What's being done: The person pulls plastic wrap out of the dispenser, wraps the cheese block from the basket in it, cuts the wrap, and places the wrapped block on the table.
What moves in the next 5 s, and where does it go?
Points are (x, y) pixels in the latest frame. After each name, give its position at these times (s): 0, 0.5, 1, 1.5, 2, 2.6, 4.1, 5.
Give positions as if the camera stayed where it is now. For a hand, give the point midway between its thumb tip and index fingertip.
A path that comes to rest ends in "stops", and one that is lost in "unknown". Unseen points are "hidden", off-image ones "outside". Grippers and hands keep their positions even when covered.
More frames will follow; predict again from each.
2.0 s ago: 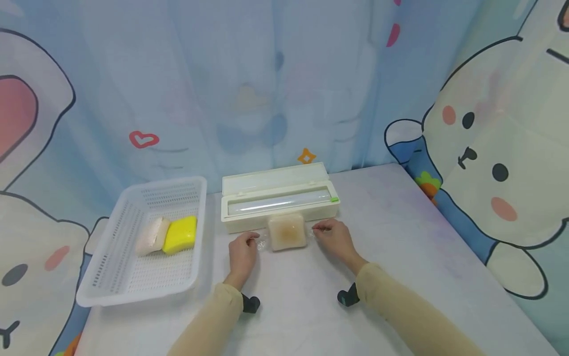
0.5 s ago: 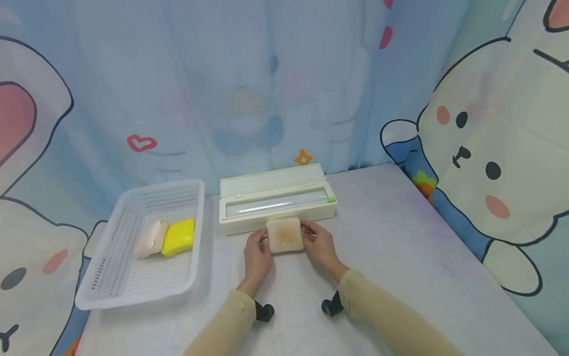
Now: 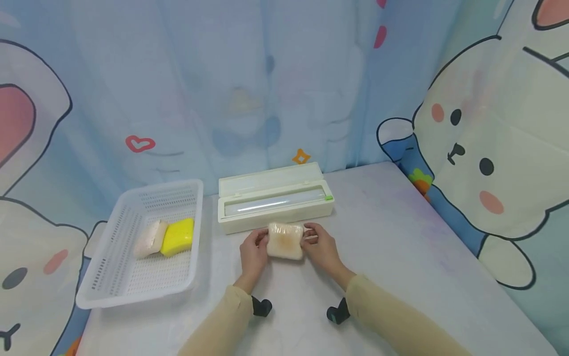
plastic-wrapped toast-like block: (285, 241) (294, 262) (298, 259) (298, 260) (297, 261) (297, 264) (296, 256) (292, 262)
left hand: (283, 232) (303, 238) (314, 258) (311, 257) (308, 258) (310, 262) (296, 247) (277, 257)
right hand: (319, 233) (320, 266) (321, 265) (320, 256) (316, 256) (315, 259) (321, 243) (303, 252)

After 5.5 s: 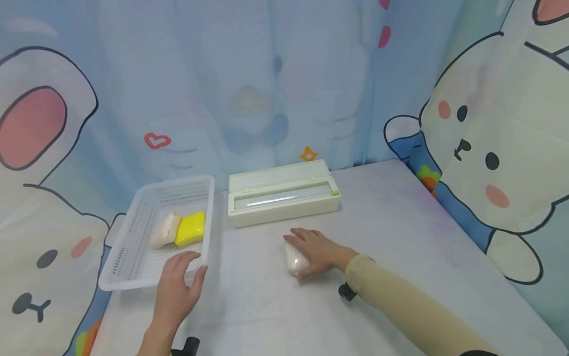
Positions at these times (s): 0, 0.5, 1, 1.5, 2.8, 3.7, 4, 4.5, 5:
plastic-wrapped toast-like block: (299, 256) (300, 254) (299, 254) (329, 221) (384, 231) (391, 229) stops
left hand: (223, 259) (210, 272) (214, 268) (214, 268) (214, 268) (217, 263) (241, 237) (263, 208) (260, 203)
right hand: (306, 254) (308, 251) (308, 250) (338, 219) (392, 229) (369, 208) (354, 199) (338, 196) (338, 196)

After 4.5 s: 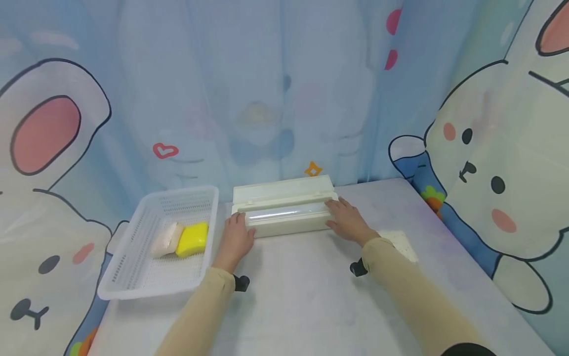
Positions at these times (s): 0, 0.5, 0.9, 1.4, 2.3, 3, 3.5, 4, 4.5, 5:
left hand: (265, 220) (262, 214) (260, 213) (259, 213) (260, 214) (265, 213) (261, 211) (258, 209) stops
right hand: (341, 211) (342, 210) (343, 207) (342, 205) (341, 202) (342, 201) (343, 199) (347, 194) stops

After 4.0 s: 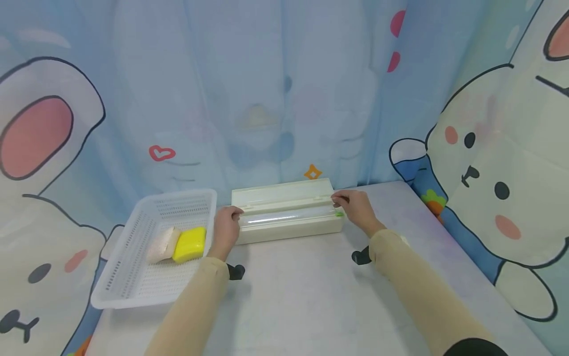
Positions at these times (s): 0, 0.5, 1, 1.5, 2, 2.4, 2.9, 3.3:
clear plastic wrap sheet: (286, 209) (287, 206) (286, 207) (285, 203) (285, 199) (286, 195) stops
left hand: (257, 213) (257, 211) (255, 209) (252, 203) (247, 194) (242, 186) (232, 179) (226, 177)
right hand: (348, 197) (350, 194) (351, 197) (353, 187) (359, 177) (363, 169) (369, 160) (374, 158)

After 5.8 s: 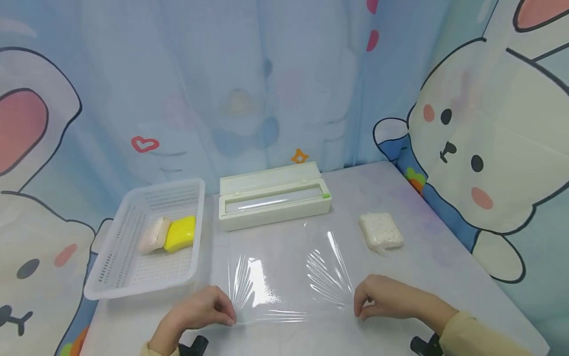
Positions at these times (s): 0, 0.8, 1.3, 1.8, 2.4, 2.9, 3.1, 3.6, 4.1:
clear plastic wrap sheet: (284, 262) (285, 265) (286, 266) (286, 266) (286, 269) (288, 270) (288, 272) (289, 280) (285, 283)
left hand: (252, 319) (256, 328) (260, 327) (262, 326) (261, 329) (263, 314) (269, 297) (272, 304) (273, 306)
right hand: (371, 315) (367, 322) (366, 322) (365, 320) (370, 321) (373, 323) (373, 325) (360, 299) (345, 300)

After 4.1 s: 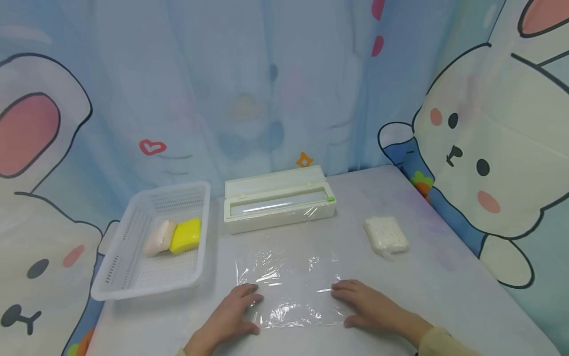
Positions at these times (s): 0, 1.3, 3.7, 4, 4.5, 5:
pale pink block: (159, 238) (159, 238) (157, 232) (160, 221) (212, 220) (274, 255)
left hand: (277, 310) (211, 234) (174, 229) (181, 220) (232, 218) (293, 252)

